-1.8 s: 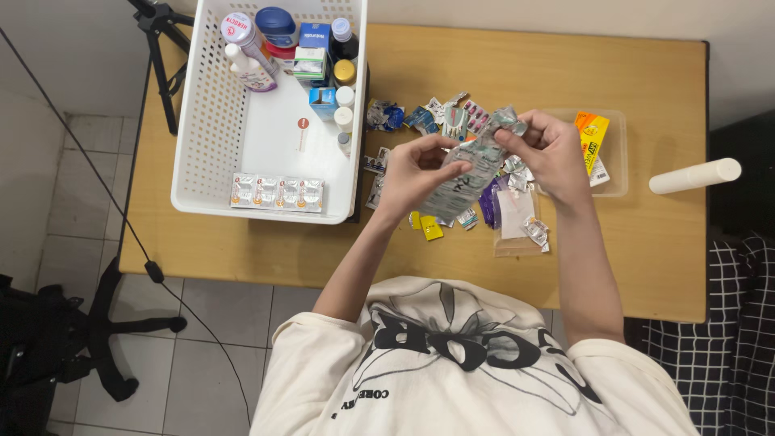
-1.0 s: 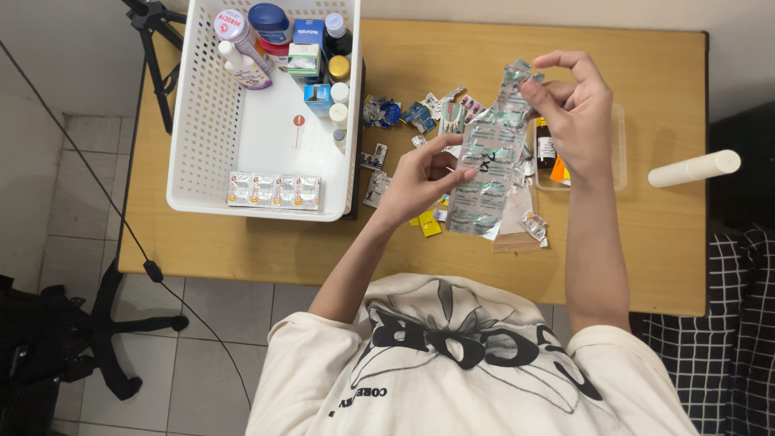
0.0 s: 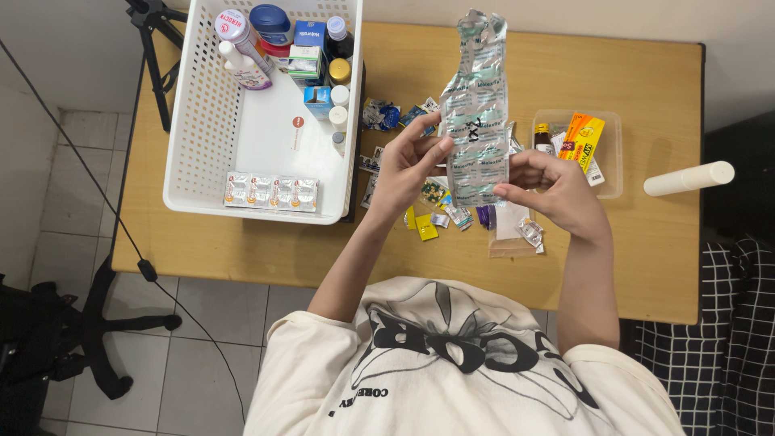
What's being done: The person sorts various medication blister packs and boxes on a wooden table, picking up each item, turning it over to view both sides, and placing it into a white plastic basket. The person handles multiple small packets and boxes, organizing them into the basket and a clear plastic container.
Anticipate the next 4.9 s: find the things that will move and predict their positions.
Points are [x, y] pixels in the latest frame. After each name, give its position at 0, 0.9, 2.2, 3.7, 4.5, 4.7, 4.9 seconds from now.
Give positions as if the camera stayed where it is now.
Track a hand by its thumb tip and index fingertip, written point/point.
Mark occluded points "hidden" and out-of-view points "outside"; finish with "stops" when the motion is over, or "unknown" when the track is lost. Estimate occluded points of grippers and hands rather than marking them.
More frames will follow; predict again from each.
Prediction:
long silver-green foil pill strip: [476, 114] [474, 132] [455, 139] [491, 116] [477, 146] [480, 164] [483, 153]
left hand: [446, 142]/[448, 114] [443, 155]/[448, 158] [434, 120]/[464, 88] [459, 139]/[438, 56] [464, 131]/[460, 98] [480, 132]/[472, 94] [481, 156]/[477, 130]
right hand: [501, 192]/[500, 171] [559, 134]/[563, 131] [515, 177]/[529, 160] [510, 205]/[536, 158] [529, 173]/[512, 164] [510, 163]/[533, 139] [508, 150]/[508, 124]

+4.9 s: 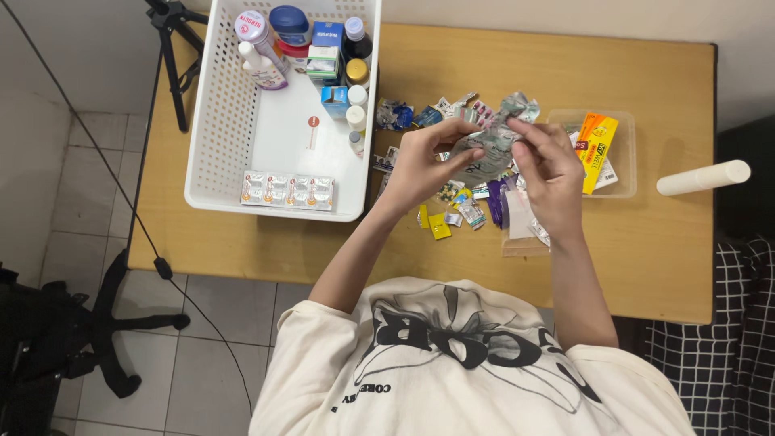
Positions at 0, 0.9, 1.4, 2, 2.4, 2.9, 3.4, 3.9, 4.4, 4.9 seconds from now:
long silver-green foil pill strip: [488, 150] [472, 179] [463, 200] [463, 160] [497, 131] [482, 104] [402, 138] [272, 181] [293, 201] [282, 191]
left hand: [486, 154]/[482, 128] [487, 159]/[491, 141] [495, 137]/[485, 134] [472, 111]/[451, 120] [471, 148]/[472, 118] [459, 125]/[453, 100] [360, 119]/[361, 95] [243, 160]/[243, 153] [258, 181]/[268, 183] [267, 160]/[274, 130]
right hand: [512, 148]/[513, 122] [498, 161]/[504, 141] [501, 149]/[505, 144] [489, 133]/[485, 131] [533, 106]/[526, 108] [517, 152]/[515, 138] [454, 159]/[451, 144] [309, 177]/[311, 165] [335, 197]/[330, 196] [344, 161]/[334, 149]

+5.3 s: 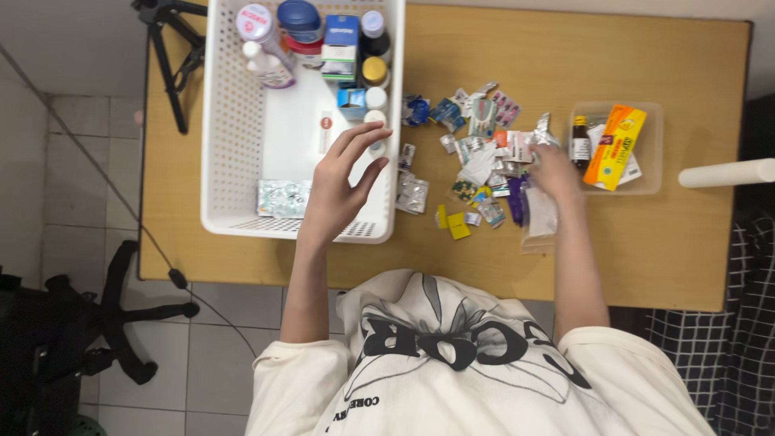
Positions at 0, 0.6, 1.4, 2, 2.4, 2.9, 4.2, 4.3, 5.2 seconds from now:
green and white pouch of capsules: [476, 171] [467, 168] [519, 143] [572, 136] [596, 119] [574, 125] [597, 96] [598, 97] [511, 141]
left hand: [387, 162]/[389, 130] [478, 172]/[482, 150] [480, 167]/[471, 151] [493, 150]/[493, 142] [499, 177]/[496, 170] [486, 183]/[490, 196] [528, 181]/[544, 165] [525, 183]/[540, 168] [511, 186]/[508, 174]
right hand: [522, 164]/[527, 144] [474, 177]/[486, 162] [531, 152]/[549, 124] [623, 132]/[630, 125] [646, 93]/[661, 80] [645, 73]/[659, 71] [657, 31]/[669, 25] [659, 31]/[669, 27] [521, 150]/[521, 132]

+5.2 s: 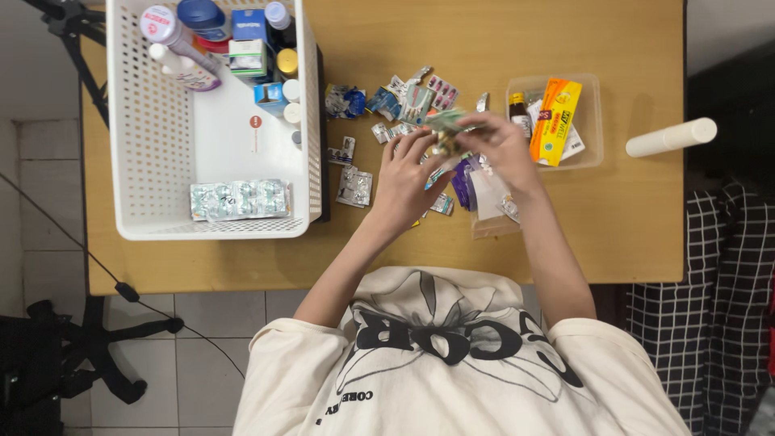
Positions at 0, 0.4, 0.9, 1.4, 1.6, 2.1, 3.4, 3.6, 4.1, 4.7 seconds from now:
green and white pouch of capsules: [447, 127] [550, 100] [543, 102] [549, 98] stops
pink capsule blister pack: [442, 93] [442, 93] [442, 93] [442, 93] [442, 93] [462, 108] [487, 118] [488, 116] [495, 117] [474, 143]
silver foil pack with green edge: hidden [422, 147] [413, 143] [411, 144] [410, 144] [400, 144] hidden hidden hidden hidden
left hand: [450, 173]/[444, 161] [436, 159]/[438, 145] [408, 153]/[407, 142] [399, 151]/[399, 142] [397, 153]/[397, 144] [397, 156]/[398, 147] [440, 136]/[446, 109] [442, 137]/[447, 110] [448, 136]/[453, 103] [442, 125]/[452, 105]
right hand: [462, 136]/[461, 118] [541, 123]/[549, 113] [535, 120]/[542, 110] [514, 114]/[517, 105] [458, 112]/[465, 93] [452, 122]/[464, 96] [503, 130]/[520, 99] [504, 132]/[515, 104] [516, 122]/[527, 115] [514, 139]/[550, 98]

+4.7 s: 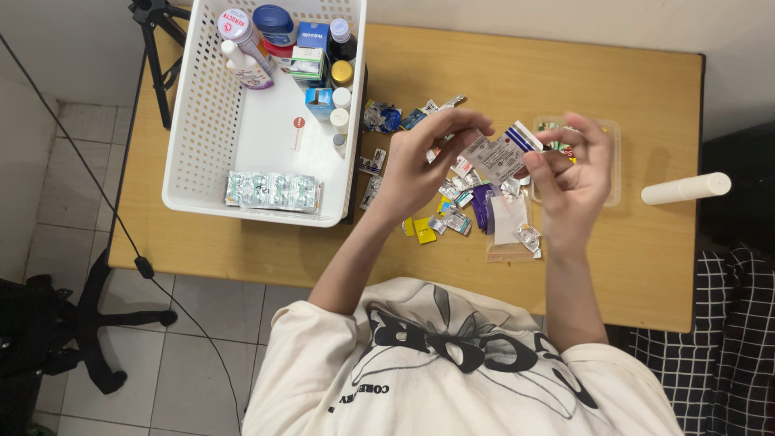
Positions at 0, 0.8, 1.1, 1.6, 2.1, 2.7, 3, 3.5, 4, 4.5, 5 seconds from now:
pink capsule blister pack: [503, 153] [531, 134] [519, 140] [519, 148] [472, 143] [307, 170] [334, 206] [337, 209] [328, 198] stops
left hand: [471, 137]/[483, 121] [499, 177]/[510, 82] [486, 179]/[497, 85] [487, 191]/[494, 96] [460, 173]/[451, 95] [275, 147]/[273, 134] [269, 173]/[273, 157] [270, 185]/[286, 182] [267, 152]/[273, 133] [283, 160]/[285, 139] [348, 151]/[349, 124]
right hand: [533, 160]/[570, 128] [545, 164]/[567, 123] [533, 180]/[560, 133] [531, 191]/[563, 144] [495, 168]/[506, 130] [323, 161]/[311, 149] [327, 185]/[327, 186] [325, 187]/[324, 190] [373, 137]/[367, 126] [393, 214]/[389, 185] [434, 173]/[435, 157]

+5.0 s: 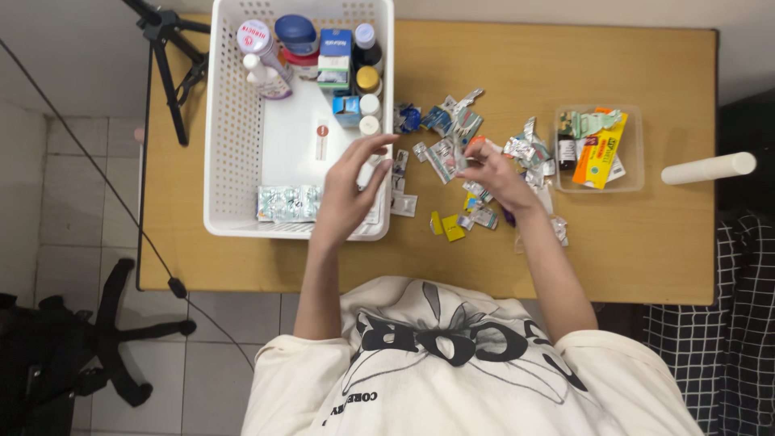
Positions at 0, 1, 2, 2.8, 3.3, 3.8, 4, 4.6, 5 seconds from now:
silver foil pack with green edge: [446, 159] [524, 134] [545, 123] [541, 86] [553, 94] [552, 101] [551, 102] [551, 106] [537, 97]
left hand: [392, 163]/[392, 135] [494, 139]/[489, 127] [522, 143]/[523, 117] [509, 122]/[519, 124] [533, 150]/[526, 78] [535, 152]/[547, 87] [534, 153]/[547, 87] [530, 158]/[544, 90] [531, 140]/[550, 120]
right hand: [466, 174]/[463, 156] [570, 143]/[566, 127] [598, 121]/[613, 88] [570, 134]/[604, 88] [580, 143]/[618, 91] [580, 150]/[616, 95] [579, 152]/[616, 94] [580, 156]/[616, 100] [538, 176]/[572, 131]

